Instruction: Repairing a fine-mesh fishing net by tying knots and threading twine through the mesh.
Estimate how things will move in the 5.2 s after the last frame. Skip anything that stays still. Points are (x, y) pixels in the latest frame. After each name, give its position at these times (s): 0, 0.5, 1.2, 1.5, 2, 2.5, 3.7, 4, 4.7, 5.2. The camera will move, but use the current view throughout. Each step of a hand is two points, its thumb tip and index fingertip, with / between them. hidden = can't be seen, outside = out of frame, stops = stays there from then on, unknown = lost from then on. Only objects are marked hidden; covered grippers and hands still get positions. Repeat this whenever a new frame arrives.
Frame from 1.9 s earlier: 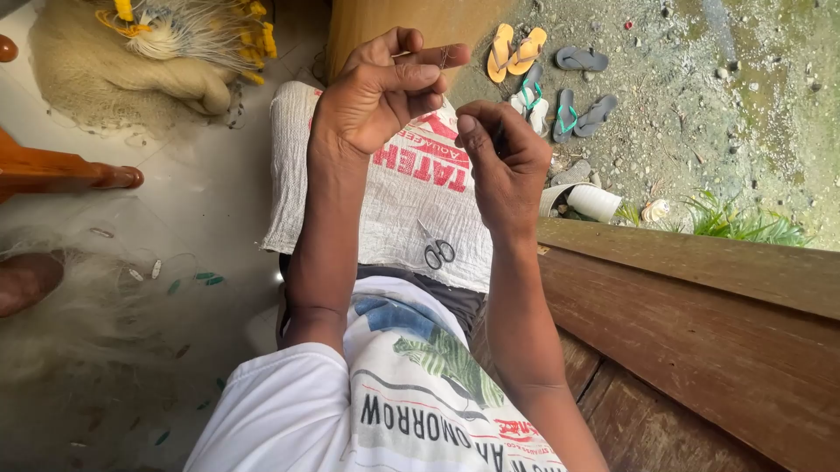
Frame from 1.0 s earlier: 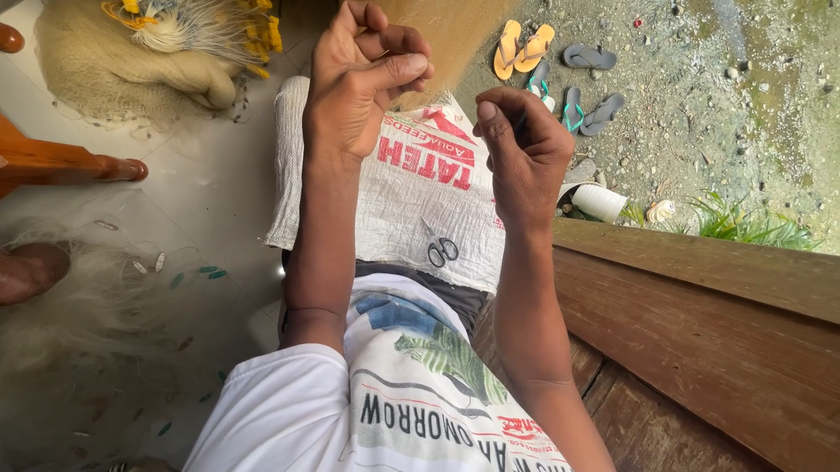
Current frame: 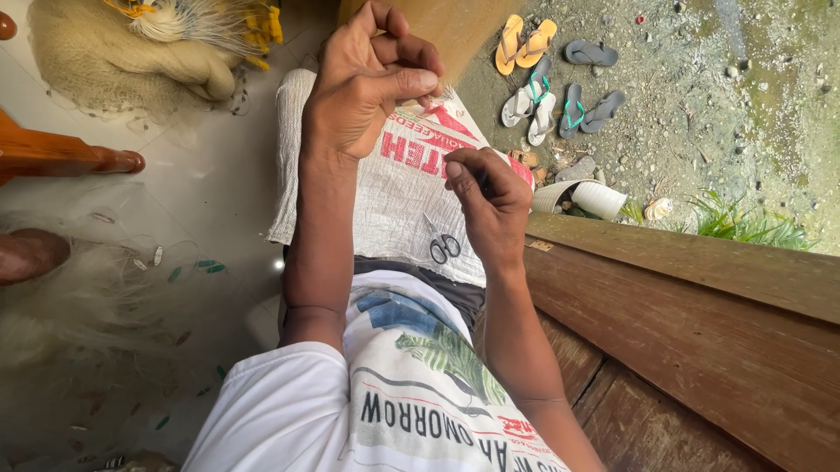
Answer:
dark netting needle: (483, 181) (457, 215) (441, 219) (431, 210) (452, 183) (462, 172) (479, 242) (482, 258) (536, 132) (450, 39)
tan fine-mesh fishing net: (446, 24) (426, 30) (399, 14) (400, 12) outside outside (439, 27) (435, 19) outside outside
left hand: (433, 80)/(398, 38) (421, 104)/(397, 56) (428, 116)/(415, 84) (414, 50)/(477, 101) (395, 40)/(397, 33) (390, 81)/(399, 79) (381, 63)/(368, 56) (373, 54)/(361, 53) (396, 53)/(404, 73) (394, 55)/(398, 76)
right hand: (450, 166)/(446, 164) (436, 194)/(426, 198) (424, 188)/(412, 187) (412, 175)/(401, 174) (430, 153)/(424, 147) (437, 155)/(449, 134) (461, 242)/(461, 222) (461, 258)/(458, 236) (524, 131)/(509, 112) (452, 32)/(435, 21)

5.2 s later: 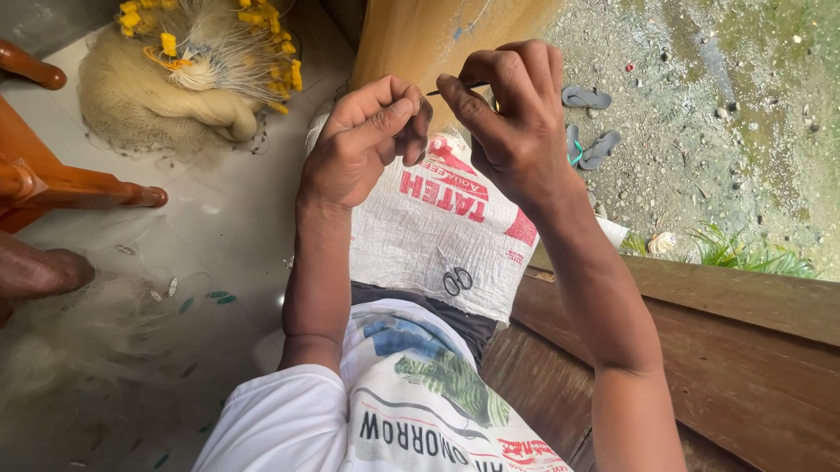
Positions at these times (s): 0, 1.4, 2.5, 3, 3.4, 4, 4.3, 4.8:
dark netting needle: (457, 88) (427, 112) (473, 136) hidden hidden hidden hidden (489, 176)
tan fine-mesh fishing net: (440, 37) (449, 36) (446, 38) (448, 45) (442, 62) (444, 57) (445, 54) (435, 58)
left hand: (410, 101)/(412, 118) (418, 96)/(425, 114) (416, 93)/(419, 103) (417, 90)/(390, 83) (452, 119)/(470, 110) (415, 112)/(420, 117) (426, 110)/(421, 109) (443, 130)/(429, 124)
right hand: (458, 83)/(444, 75) (400, 131)/(423, 139) (451, 134)/(448, 126) (455, 178)/(444, 174) (476, 185)/(465, 184) (480, 178)/(473, 174) (469, 193)/(472, 182) (476, 213)/(479, 200)

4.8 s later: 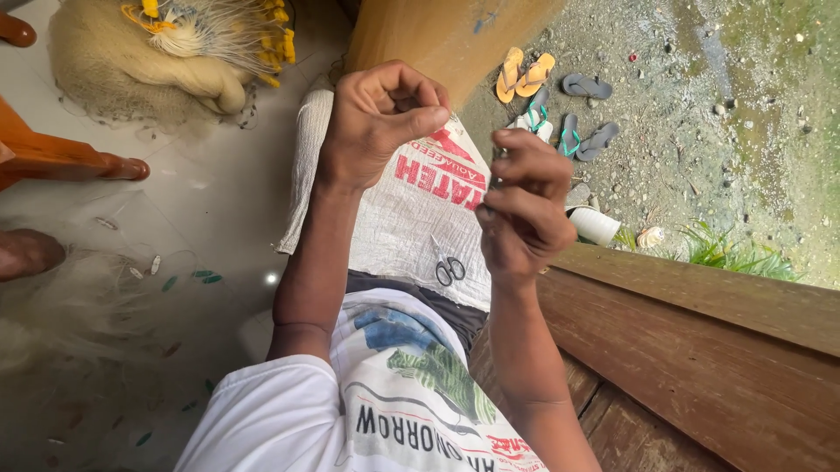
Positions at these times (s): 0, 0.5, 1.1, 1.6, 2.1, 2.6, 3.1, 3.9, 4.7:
dark netting needle: (499, 170) (505, 175) (489, 196) (460, 223) (499, 215) (522, 187) outside (487, 159) (479, 157)
tan fine-mesh fishing net: (444, 34) (444, 31) (432, 28) (426, 29) (423, 32) (429, 11) (433, 6) (452, 16) (453, 16)
left hand: (448, 115)/(433, 108) (443, 115)/(429, 101) (433, 111)/(421, 100) (428, 123)/(415, 113) (419, 121)/(406, 119) (439, 100)/(426, 97) (417, 81)/(422, 83) (425, 47)/(415, 51) (451, 63)/(418, 49)
right hand: (482, 210)/(486, 196) (481, 163)/(492, 143) (467, 179)/(459, 181) (441, 202)/(432, 209) (478, 211)/(470, 216) (496, 180)/(496, 189) outside (462, 150)/(460, 157) (451, 147)/(448, 156)

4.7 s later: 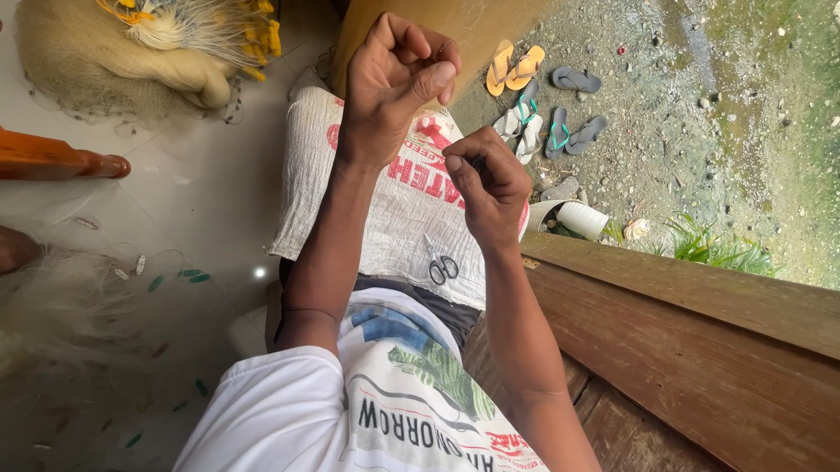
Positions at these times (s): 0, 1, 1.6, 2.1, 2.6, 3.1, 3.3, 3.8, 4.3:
dark netting needle: (478, 165) (436, 222) (435, 228) (415, 203) (533, 25) (435, 101) (429, 94) (421, 93) (415, 89)
tan fine-mesh fishing net: (453, 24) (420, 49) (406, 46) (425, 30) (423, 25) (434, 23) (433, 24) (425, 22) (424, 21)
left hand: (451, 71)/(416, 56) (425, 128)/(373, 113) (426, 127)/(369, 114) (438, 131)/(382, 124) (410, 104)/(354, 87) (406, 100)/(350, 71) (406, 102)/(351, 73) (403, 102)/(358, 73) (394, 86)/(354, 61)
right hand: (450, 155)/(446, 163) (418, 201)/(410, 205) (415, 209)/(410, 214) (391, 186)/(380, 177) (510, 41)/outside (450, 105)/(436, 89) (443, 97)/(428, 83) (437, 92)/(442, 89) (434, 93)/(428, 82)

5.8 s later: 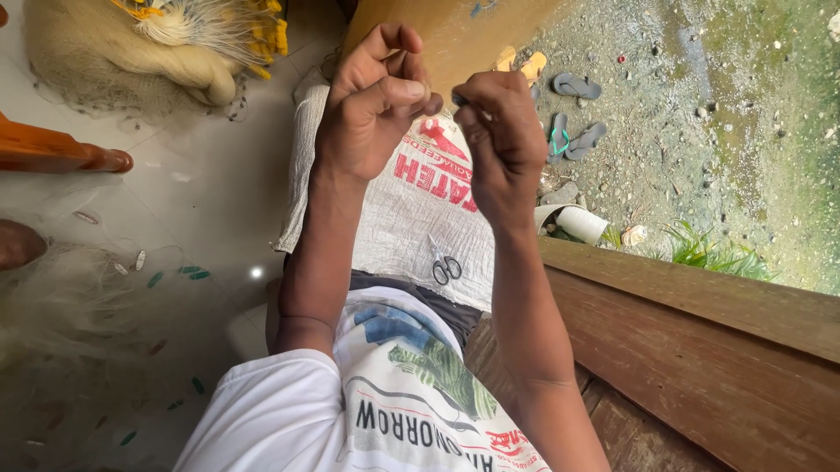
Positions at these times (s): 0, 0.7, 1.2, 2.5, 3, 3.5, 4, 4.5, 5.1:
dark netting needle: (462, 101) (444, 98) (448, 105) (448, 101) (447, 98) (457, 99) (536, 155) (488, 100) (481, 103)
tan fine-mesh fishing net: (454, 31) (444, 20) (439, 22) (436, 26) (432, 28) (434, 28) (436, 28) stops
left hand: (417, 89)/(416, 50) (422, 98)/(446, 54) (433, 97)/(458, 84) (421, 97)/(448, 69) (428, 100)/(458, 75) (452, 97)/(471, 72) (433, 105)/(464, 74) (429, 95)/(462, 62) (434, 96)/(464, 65)
right hand: (462, 110)/(455, 96) (454, 107)/(445, 76) (456, 106)/(456, 69) (458, 106)/(452, 89) (455, 104)/(466, 100) (470, 117)/(476, 99) (547, 154)/(543, 153) (468, 94)/(455, 93) (461, 80)/(455, 95)

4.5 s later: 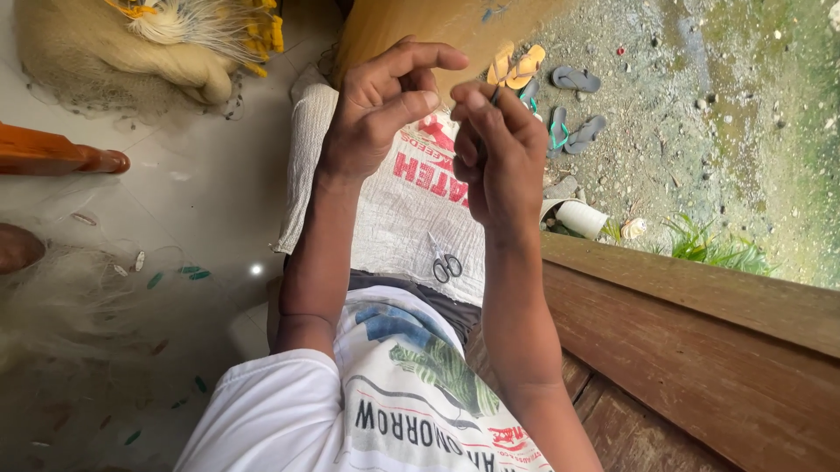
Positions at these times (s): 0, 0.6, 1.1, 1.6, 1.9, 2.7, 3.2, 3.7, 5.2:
dark netting needle: (491, 102) (484, 105) (494, 145) (501, 159) (500, 171) (439, 241) (457, 209) (461, 211) (473, 91)
tan fine-mesh fishing net: (440, 22) (441, 25) (442, 27) (441, 30) (439, 32) (414, 56) (441, 43) (450, 50) (459, 33)
left hand: (431, 98)/(464, 64) (436, 99)/(467, 67) (436, 102)/(466, 66) (429, 104)/(462, 69) (427, 107)/(460, 73) (413, 141)/(448, 124) (425, 98)/(437, 102) (441, 94)/(448, 100) (418, 102)/(420, 112)
right hand: (471, 96)/(457, 95) (464, 83)/(457, 97) (455, 137)/(452, 138) (466, 150)/(462, 160) (465, 164)/(460, 173) (424, 216)/(415, 220) (437, 183)/(431, 188) (440, 183)/(434, 188) (480, 93)/(457, 83)

